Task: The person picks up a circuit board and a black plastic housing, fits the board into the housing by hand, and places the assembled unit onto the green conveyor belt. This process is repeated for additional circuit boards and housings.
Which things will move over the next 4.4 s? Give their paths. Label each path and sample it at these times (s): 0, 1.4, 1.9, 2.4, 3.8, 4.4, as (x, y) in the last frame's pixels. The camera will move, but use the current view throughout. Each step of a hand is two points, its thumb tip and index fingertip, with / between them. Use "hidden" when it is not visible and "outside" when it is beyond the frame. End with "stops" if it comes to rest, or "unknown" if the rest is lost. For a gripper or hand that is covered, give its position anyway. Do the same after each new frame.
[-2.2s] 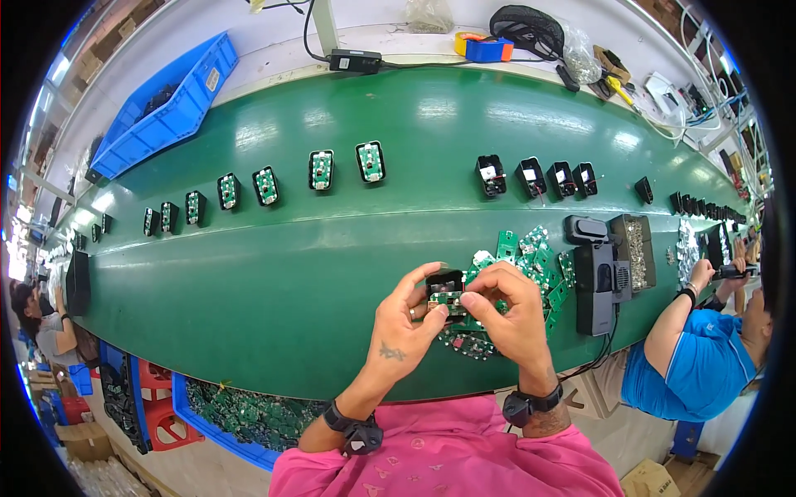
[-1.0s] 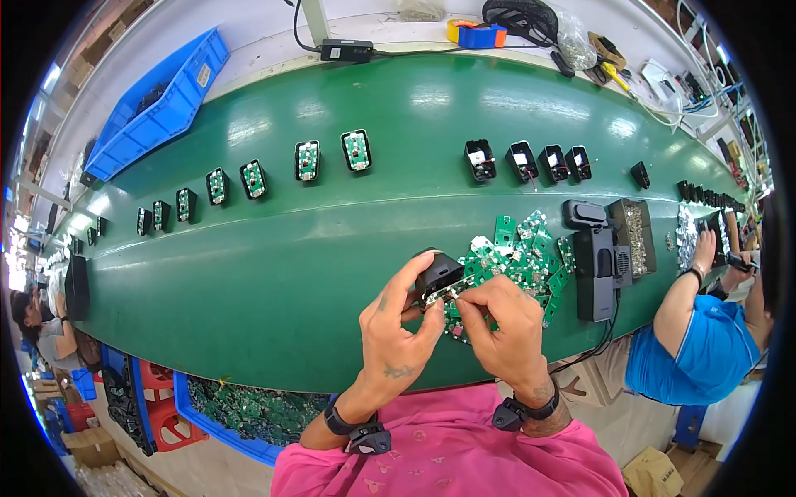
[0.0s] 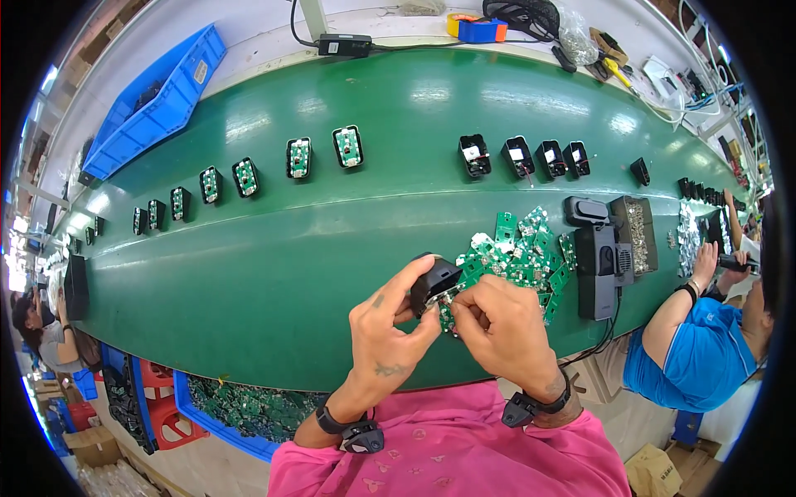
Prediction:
black plastic housing: (435, 280) (464, 279) (471, 266) (474, 262) (417, 177) (410, 151)
green circuit board: (442, 297) (486, 288) (480, 305) (479, 285) (417, 176) (410, 150)
left hand: (432, 309)/(428, 258) (446, 306)/(444, 254) (444, 297)/(455, 256) (436, 288)/(451, 252) (383, 209)/(364, 180) (474, 194)/(458, 140)
right hand: (459, 307)/(464, 308) (483, 277)/(478, 291) (469, 304)/(477, 312) (472, 290)/(477, 298) (415, 173)/(409, 155) (536, 196)/(542, 188)

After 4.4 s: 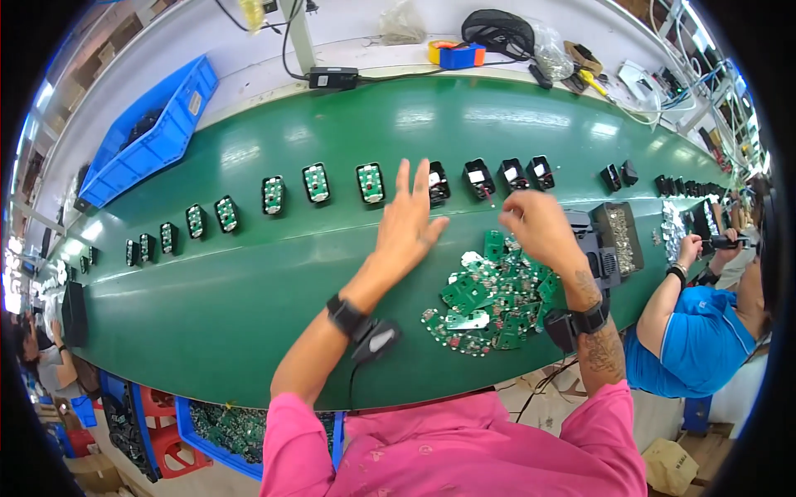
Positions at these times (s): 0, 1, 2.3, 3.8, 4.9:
black plastic housing: (437, 183) (458, 323) (457, 300) (476, 300) (497, 297)
green circuit board: hidden (467, 294) (470, 323) (476, 324) (485, 326)
left hand: (441, 220)/(421, 167) (451, 312)/(473, 313) (462, 333)/(452, 283) (473, 332)/(451, 283) (474, 339)/(484, 280)
right hand: (503, 215)/(510, 206) (487, 296)/(481, 284) (494, 315)/(483, 303) (489, 324)/(493, 320) (502, 336)/(507, 333)

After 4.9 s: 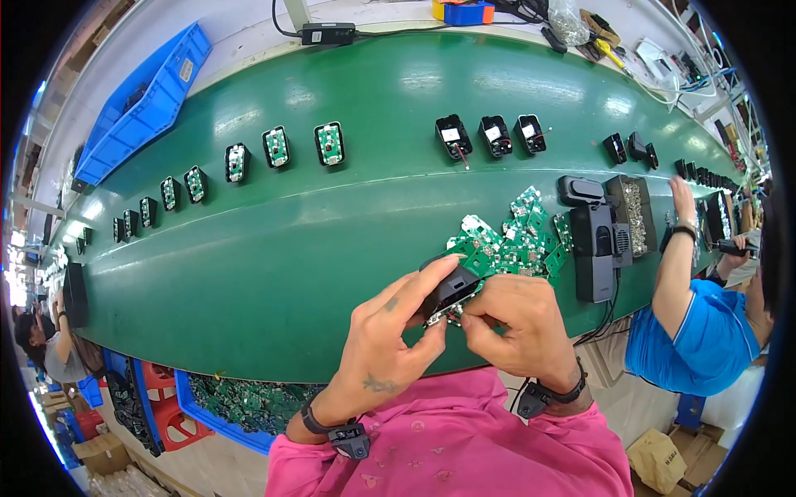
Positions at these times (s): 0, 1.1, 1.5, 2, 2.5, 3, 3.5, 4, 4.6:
black plastic housing: (449, 285) (427, 273) (438, 250) (428, 256) (432, 259) (438, 256) (442, 252) (373, 137) (372, 139)
green circuit board: (450, 309) (454, 286) (440, 286) (429, 270) (433, 263) (438, 259) (442, 265) (373, 135) (372, 138)
green circuit board: hidden hidden hidden hidden hidden hidden hidden (497, 303) (484, 317)
left hand: (437, 323)/(450, 256) (432, 301)/(434, 250) (414, 281)/(432, 237) (423, 272)/(415, 233) (423, 255)/(418, 232) (428, 255)/(426, 227) (430, 252)/(427, 224) (371, 131)/(359, 121) (461, 165)/(450, 119)
right hand: (471, 322)/(476, 320) (463, 287)/(469, 303) (447, 281)/(462, 293) (440, 272)/(458, 282) (442, 266)/(439, 228) (445, 262)/(439, 224) (445, 253)/(442, 217) (492, 310)/(499, 295) (490, 326)/(498, 316)

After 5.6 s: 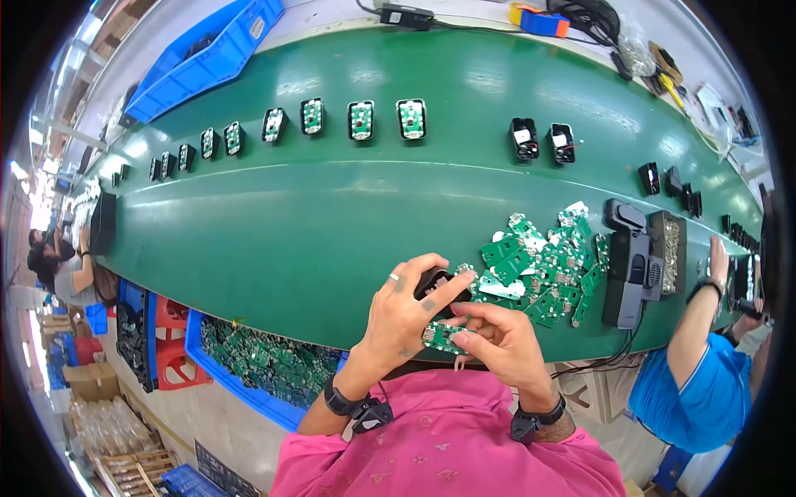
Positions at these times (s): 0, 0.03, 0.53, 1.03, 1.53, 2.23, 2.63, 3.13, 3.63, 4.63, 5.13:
black plastic housing: (435, 286) (434, 285) (424, 280) (439, 281) (461, 281) (465, 269) (458, 249) (459, 247) (447, 243) (459, 249) (455, 245)
green circuit board: (445, 338) (443, 337) (455, 325) (451, 305) (467, 295) (462, 285) (462, 271) (460, 271) stops
left hand: (448, 312)/(469, 278) (444, 312)/(466, 278) (441, 310)/(451, 294) (451, 309)/(459, 296) (474, 314)/(471, 272) (468, 294)/(463, 253) (451, 282)/(450, 241) (451, 278)/(462, 240) (443, 274)/(452, 235) (455, 278)/(460, 235) (448, 270)/(456, 234)
right hand: (458, 337)/(454, 314) (456, 336)/(451, 315) (467, 315)/(460, 302) (465, 295)/(462, 285) (480, 295)/(482, 284) (472, 290)/(474, 284) (471, 284)/(475, 283) (473, 284)/(480, 286) (464, 278)/(471, 282) (475, 282)/(479, 284) (463, 272)/(469, 273)

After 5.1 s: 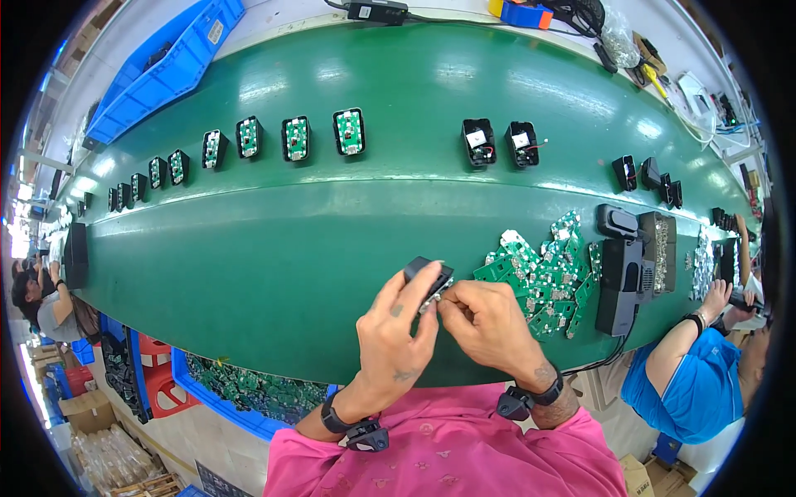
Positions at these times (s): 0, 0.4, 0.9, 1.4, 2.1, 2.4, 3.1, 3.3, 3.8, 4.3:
black plastic housing: (429, 276) (429, 280) (457, 277) (458, 291) (466, 287) (476, 279) (428, 143) (411, 134) (428, 131) (428, 131)
green circuit board: (434, 297) (437, 296) (453, 315) (459, 299) (466, 295) (476, 283) (428, 142) (411, 132) (428, 130) (428, 130)
black plastic housing: (479, 142) (479, 142) (479, 142) (479, 142) (479, 142) (479, 142) (479, 142) (479, 142) (493, 154) (528, 313)
green circuit board: hidden hidden hidden hidden hidden hidden (488, 309) (488, 309) (463, 375) (553, 295)
left hand: (422, 303)/(429, 264) (431, 315)/(419, 262) (435, 302)/(449, 260) (440, 305)/(443, 257) (451, 277)/(453, 250) (456, 268)/(458, 242) (409, 133)/(412, 121) (391, 121)/(385, 96) (479, 171)/(472, 127) (495, 304)/(505, 319)
right hand: (441, 305)/(448, 304) (453, 295)/(458, 286) (459, 313)/(468, 318) (464, 288)/(476, 307) (465, 277)/(460, 243) (470, 270)/(472, 235) (533, 262)/(533, 244) (477, 318)/(489, 288) (466, 380)/(455, 366) (536, 310)/(539, 291)

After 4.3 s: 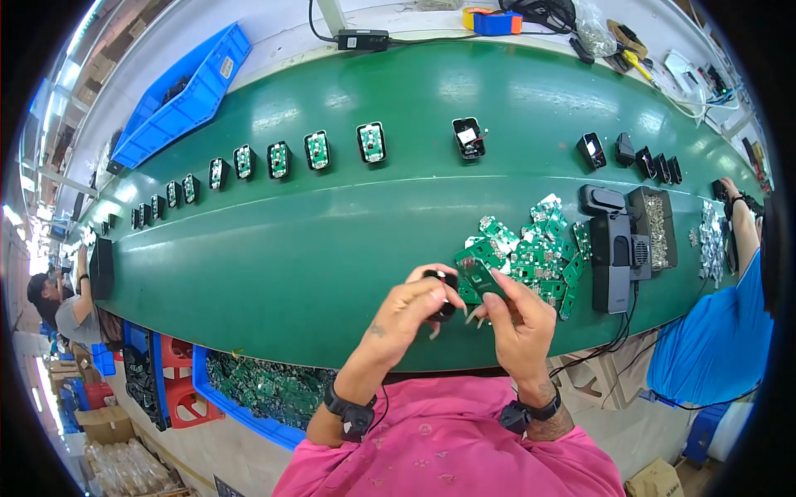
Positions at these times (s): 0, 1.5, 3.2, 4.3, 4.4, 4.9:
black plastic housing: (440, 293) (467, 295) (454, 284) (460, 245) (469, 247) (475, 250)
green circuit board: (480, 278) (467, 300) (464, 297) (465, 270) (470, 273) (472, 277)
left hand: (440, 291)/(457, 306) (475, 306)/(476, 266) (453, 307)/(457, 258) (455, 269)/(464, 233) (454, 266)/(464, 226) (451, 275)/(456, 227)
right hand: (489, 297)/(489, 278) (476, 305)/(476, 297) (481, 304)/(486, 298) (474, 291)/(476, 287) (473, 289)/(476, 286) (473, 290)/(474, 296)

